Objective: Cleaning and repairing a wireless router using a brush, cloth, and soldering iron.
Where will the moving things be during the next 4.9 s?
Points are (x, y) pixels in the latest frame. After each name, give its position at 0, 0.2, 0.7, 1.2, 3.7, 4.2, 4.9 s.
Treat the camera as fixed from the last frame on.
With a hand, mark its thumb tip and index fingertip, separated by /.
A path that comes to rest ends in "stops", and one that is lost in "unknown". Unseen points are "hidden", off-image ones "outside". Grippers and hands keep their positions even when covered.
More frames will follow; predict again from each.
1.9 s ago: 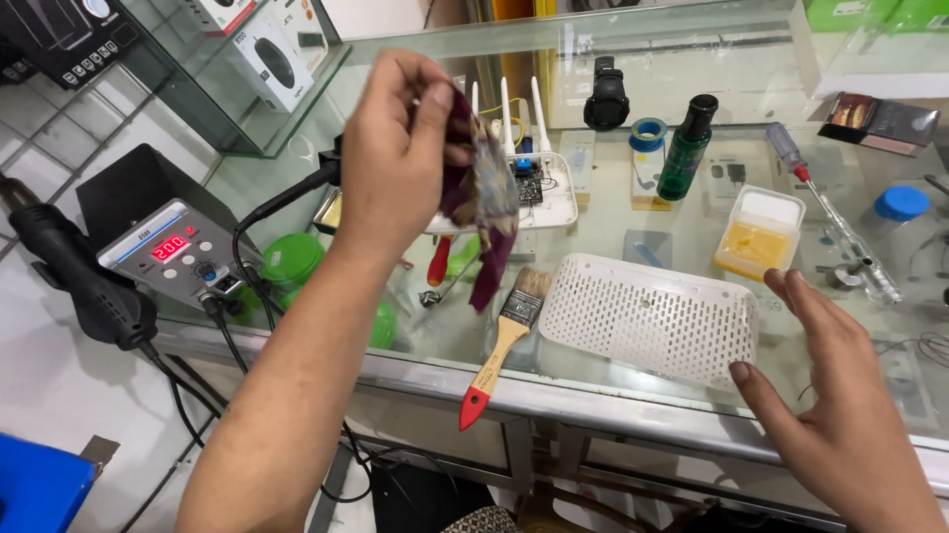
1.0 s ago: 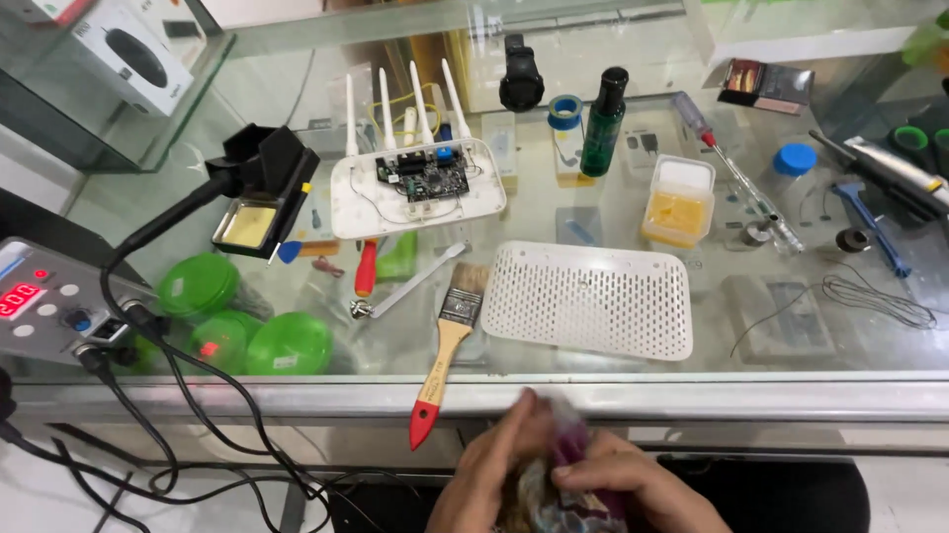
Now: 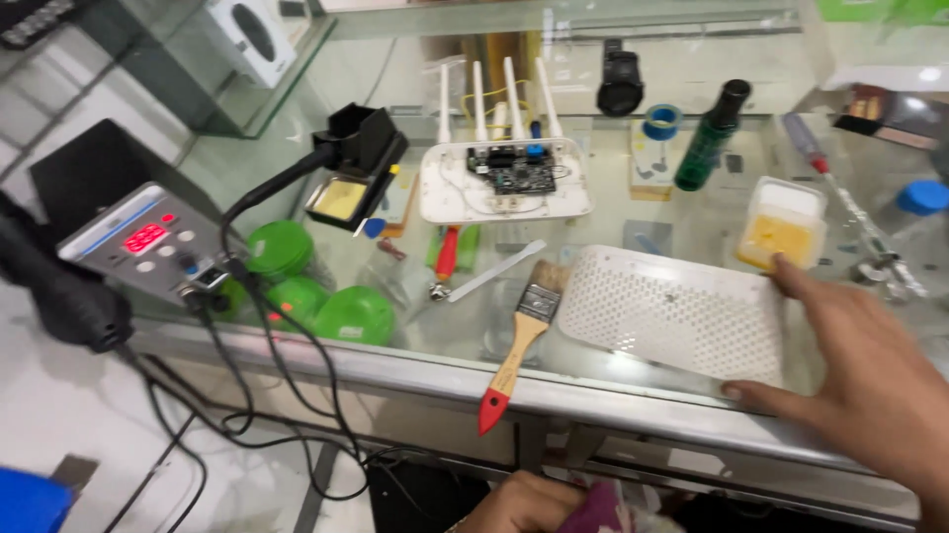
purple patterned cloth: (611, 511) (606, 462) (737, 443) (695, 398) (816, 482) outside (799, 407)
white perforated router cover: (672, 315) (742, 340) (877, 390) (854, 391) outside outside outside
left hand: outside (586, 470)/(595, 475) outside/(785, 500) outside/(756, 423) outside outside (841, 459)/(842, 430)
right hand: (736, 392)/(787, 259) (782, 431)/(855, 274) outside/(890, 289) outside/(857, 280) outside outside outside

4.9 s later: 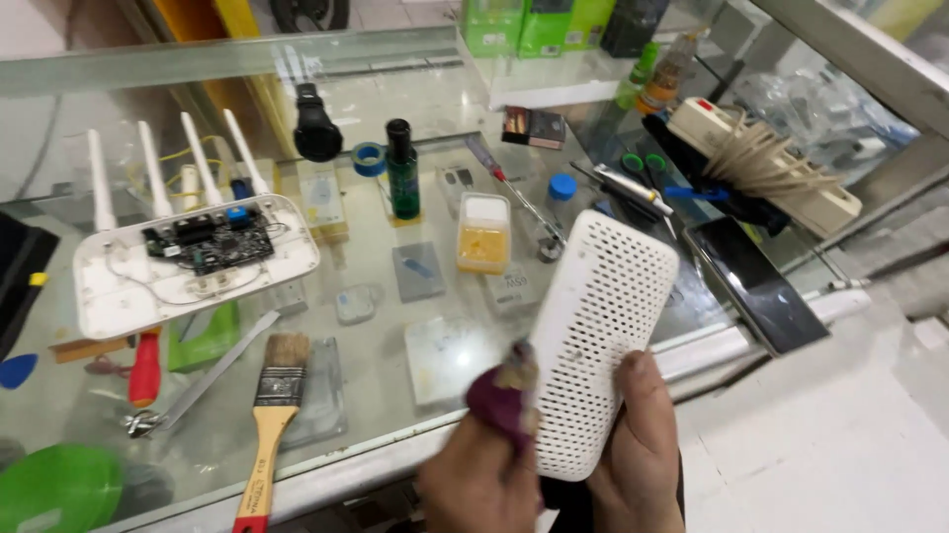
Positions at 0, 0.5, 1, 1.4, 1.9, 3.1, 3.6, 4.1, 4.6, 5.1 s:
purple patterned cloth: (507, 397) (554, 472) (493, 393) (503, 297) (496, 421) hidden hidden (385, 368) (311, 362) (311, 362)
white perforated router cover: (596, 343) (611, 344) (604, 345) (565, 359) (591, 310) hidden hidden (659, 354) (561, 350) (378, 402)
left hand: (540, 431)/(541, 401) (579, 482)/(572, 416) (542, 465)/(534, 439) (563, 380)/(553, 326) (567, 492)/(540, 449) unknown
right hand: (648, 353)/(610, 317) (635, 344)/(614, 311) (632, 343)/(631, 321) (589, 368)/(553, 366) (646, 335)/(618, 294) (483, 529)/(428, 498) unknown

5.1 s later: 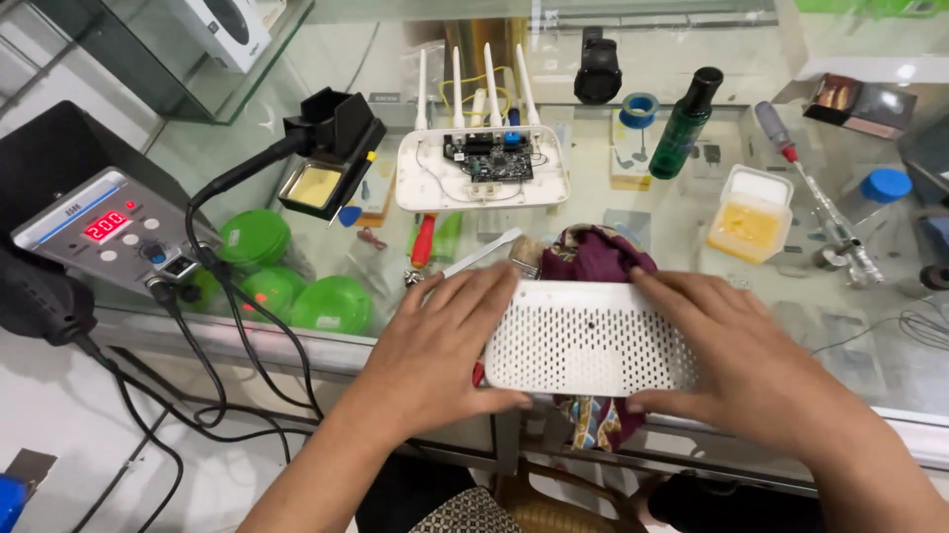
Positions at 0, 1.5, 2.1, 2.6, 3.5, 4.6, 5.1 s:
white perforated router cover: (590, 339) (584, 323) (578, 315) (575, 311) (577, 329) (581, 327) (586, 325)
black soldering iron: (255, 163) (255, 163) (171, 172) (449, 313) (452, 302) (494, 327) (524, 243)
left hand: (525, 417)/(513, 272) (313, 205)/(274, 196) (149, 170)/(173, 146) (432, 311)/(454, 297) (444, 270)/(461, 286) (552, 292)/(546, 300) (606, 245)/(578, 267)
right hand: (631, 411)/(635, 278) (626, 380)/(617, 261) (625, 383)/(616, 248) (630, 389)/(610, 249) (637, 409)/(600, 261) (639, 401)/(601, 260) (640, 399)/(603, 262)

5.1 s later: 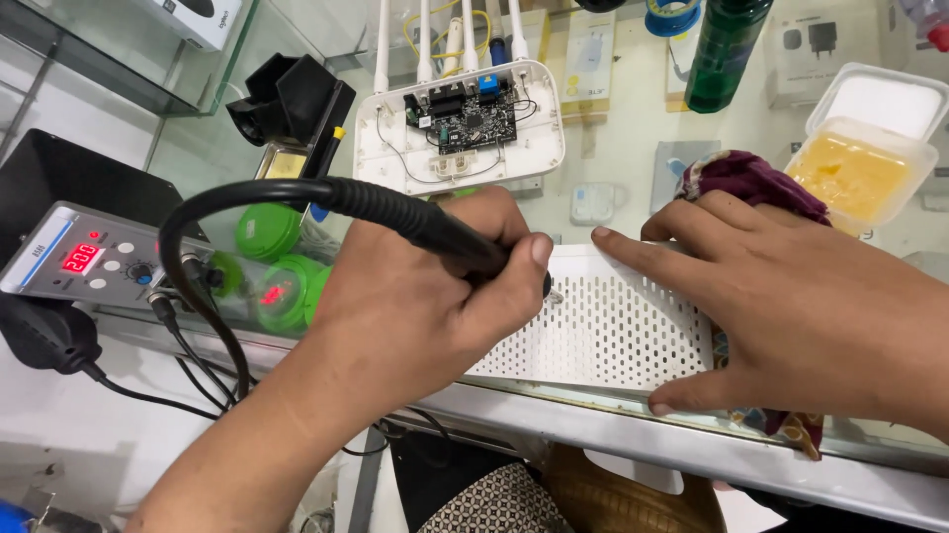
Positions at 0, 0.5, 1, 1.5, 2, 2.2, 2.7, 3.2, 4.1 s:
black soldering iron: (452, 240) (464, 238) (411, 288) (419, 316) stops
left hand: (540, 249)/(511, 278) (554, 254)/(522, 285) (393, 273)/(421, 279) (403, 295)/(435, 299) stops
right hand: (653, 411)/(602, 233) (653, 408)/(605, 238) (664, 407)/(608, 235) (680, 407)/(617, 235) stops

